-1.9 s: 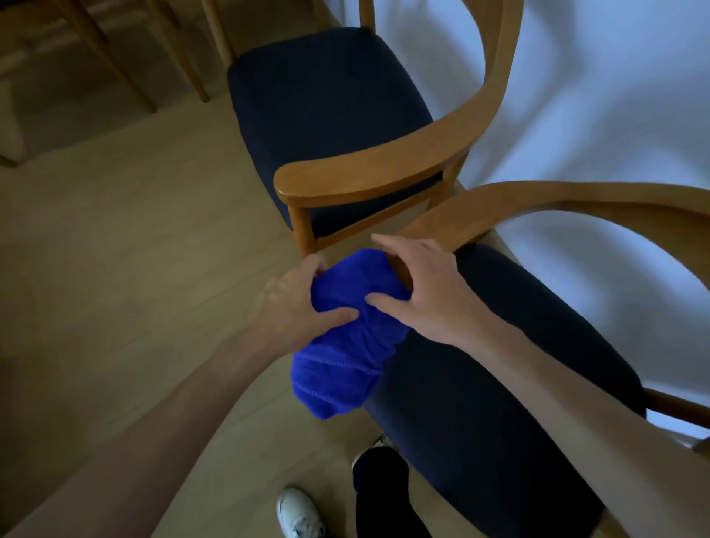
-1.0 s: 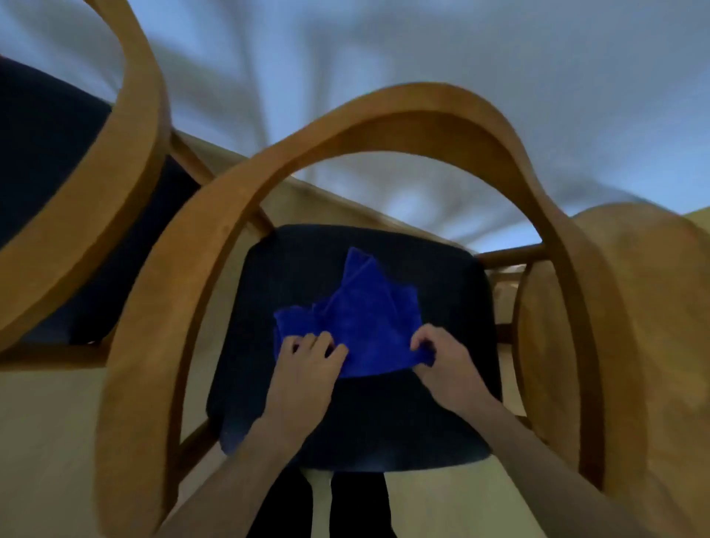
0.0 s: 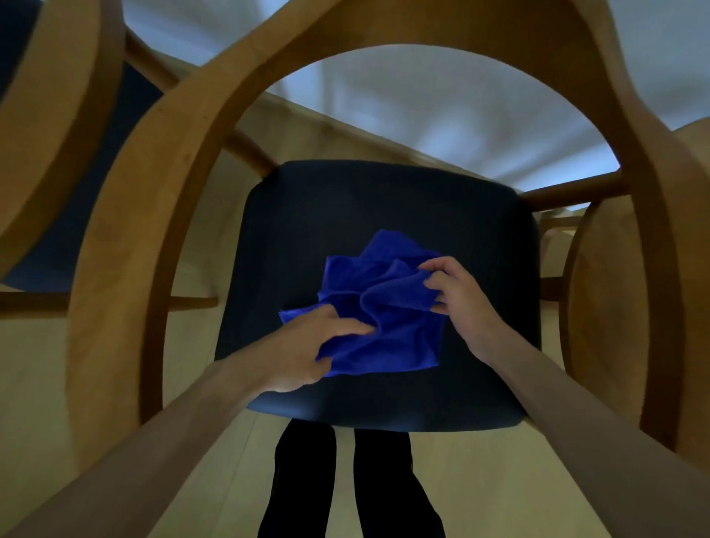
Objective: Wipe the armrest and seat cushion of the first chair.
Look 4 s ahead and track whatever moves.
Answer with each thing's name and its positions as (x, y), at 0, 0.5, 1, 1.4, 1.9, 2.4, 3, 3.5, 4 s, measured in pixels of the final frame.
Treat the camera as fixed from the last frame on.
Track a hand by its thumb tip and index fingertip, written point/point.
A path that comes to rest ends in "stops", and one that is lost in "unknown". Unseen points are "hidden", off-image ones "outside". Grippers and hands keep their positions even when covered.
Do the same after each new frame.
blue cleaning cloth: (377, 308) (385, 306) (383, 311) (382, 314) (389, 314) (458, 237) hidden hidden hidden
left hand: (333, 358)/(374, 329) (356, 287)/(372, 255) (370, 289)/(367, 251) (371, 285)/(371, 245) (379, 270)/(381, 259) (415, 148)/(419, 151) unknown
right hand: (417, 278)/(413, 271) (392, 262)/(377, 256) (377, 263)/(383, 241) (378, 268)/(383, 248) (399, 270)/(397, 255) (564, 214)/(555, 195) unknown

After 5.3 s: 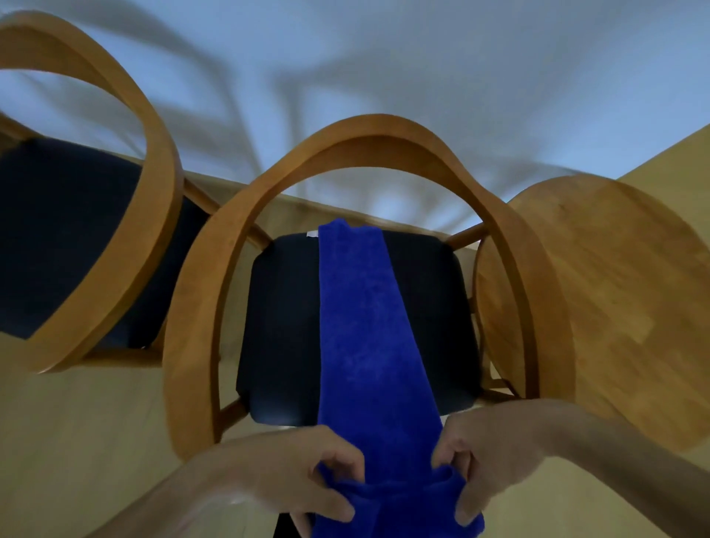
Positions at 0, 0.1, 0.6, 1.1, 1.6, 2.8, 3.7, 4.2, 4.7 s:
blue cleaning cloth: (375, 383) (374, 381) (360, 296) (358, 291) (358, 292) (356, 307) (356, 280) (355, 265) (367, 273)
left hand: (362, 493)/(370, 495) (363, 484)/(372, 483) (328, 262)/(333, 256) (342, 354)/(338, 338) (335, 375)/(338, 343) (340, 366)/(345, 332) (348, 298)/(321, 274) (350, 268)/(311, 254) (355, 286)/(362, 264)
right hand: (454, 491)/(428, 479) (448, 481)/(424, 473) (394, 257)/(392, 257) (374, 344)/(378, 330) (387, 345)/(381, 339) (381, 350)/(377, 329) (369, 297)/(381, 264) (364, 286)/(375, 231) (374, 292)/(364, 265)

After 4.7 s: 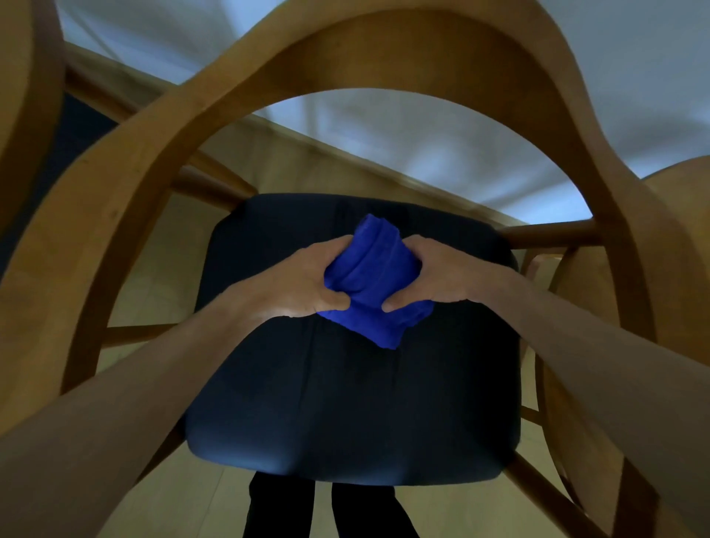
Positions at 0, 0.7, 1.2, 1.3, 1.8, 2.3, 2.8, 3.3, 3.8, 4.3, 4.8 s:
blue cleaning cloth: (374, 280) (340, 263) (339, 175) (330, 193) (319, 313) (297, 281) (283, 199) (275, 328) (243, 306) (228, 260) (238, 346)
left hand: (349, 303)/(367, 265) (330, 299)/(316, 269) (323, 201)/(310, 153) (315, 212)/(311, 171) (306, 331)/(306, 300) (270, 297)/(279, 260) (271, 223)/(261, 187) (252, 341)/(255, 296) (228, 336)/(210, 295) (201, 290)/(194, 254) (230, 374)/(197, 330)
right hand: (381, 312)/(373, 261) (347, 302)/(362, 207) (353, 196)/(345, 140) (345, 210)/(336, 161) (339, 339)/(330, 288) (321, 305)/(304, 253) (306, 213)/(282, 167) (288, 348)/(280, 308) (268, 326)/(244, 276) (258, 266)/(233, 229) (267, 365)/(230, 316)

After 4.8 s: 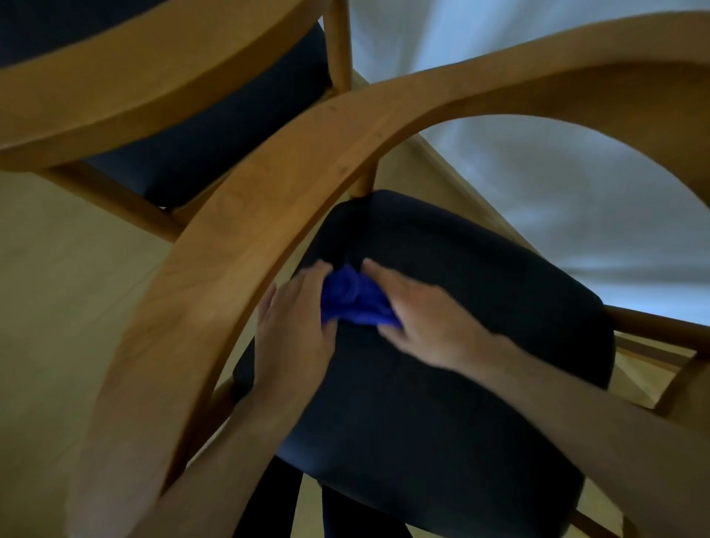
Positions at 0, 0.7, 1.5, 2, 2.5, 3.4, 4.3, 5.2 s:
blue cleaning cloth: (357, 297) (357, 269) (321, 239) (369, 239) (449, 335) (560, 282) (562, 281) (499, 285)
left hand: (339, 320)/(329, 264) (324, 335)/(296, 289) (324, 339)/(293, 278) (326, 336)/(292, 275) (340, 342)/(302, 277) (450, 334)/(457, 272) (406, 263)/(426, 233) (379, 259)/(408, 235)
right hand: (374, 328)/(360, 265) (379, 277)/(370, 241) (351, 229)/(311, 200) (402, 257)/(375, 214) (489, 341)/(444, 313) (579, 318)/(588, 273) (564, 325)/(593, 282) (488, 322)/(532, 287)

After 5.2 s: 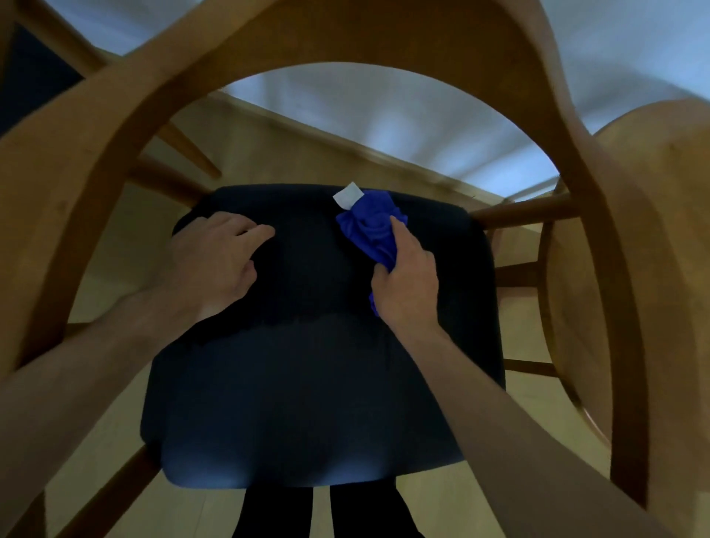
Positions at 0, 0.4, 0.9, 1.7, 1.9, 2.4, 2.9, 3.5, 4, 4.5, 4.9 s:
blue cleaning cloth: (374, 227) (431, 225) (448, 259) (453, 303) (480, 244) (477, 286) (443, 392) (397, 418) (414, 304) (372, 343) (341, 415)
left hand: (252, 261)/(268, 224) (264, 292)/(283, 245) (421, 332)/(429, 238) (427, 315)/(443, 277) (457, 242)/(479, 220) (452, 288)/(470, 263) (418, 412)/(426, 390) (364, 430)/(387, 404) (382, 307)/(404, 286) (324, 369)/(344, 324) (302, 450)/(320, 402)
right hand: (381, 264)/(401, 215) (453, 258)/(449, 215) (470, 282)/(468, 240) (460, 329)/(458, 282) (473, 276)/(493, 239) (477, 307)/(494, 269) (446, 411)/(458, 360) (393, 436)/(398, 387) (421, 324)/(425, 282) (388, 357)/(380, 311) (366, 434)/(345, 385)

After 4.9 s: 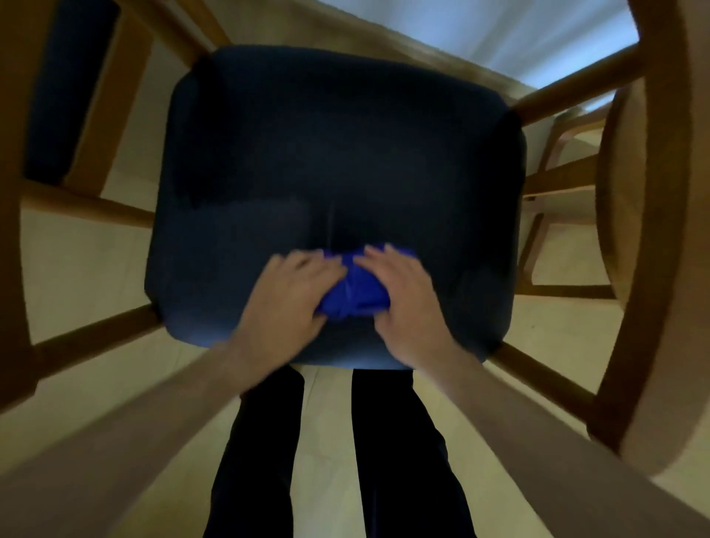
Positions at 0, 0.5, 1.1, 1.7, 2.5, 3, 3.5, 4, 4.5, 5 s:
blue cleaning cloth: (357, 288) (298, 178) (231, 166) (263, 290) (230, 262) (248, 330) (134, 138) (257, 369) (171, 323) (131, 199)
left hand: (317, 314)/(337, 273) (270, 210)/(274, 162) (195, 197)/(206, 154) (245, 319)/(247, 277) (221, 306)/(195, 265) (250, 374)/(225, 330) (183, 326)/(114, 290) (113, 388)/(128, 376) (142, 396)/(146, 358) (157, 406)/(154, 368)
right hand: (382, 310)/(363, 262) (328, 202)/(312, 153) (262, 186)/(237, 140) (305, 295)/(259, 261) (259, 256)/(209, 235) (271, 334)/(228, 305) (162, 158)/(113, 110) (281, 348)/(223, 364) (206, 334)/(162, 312) (156, 210)/(131, 201)

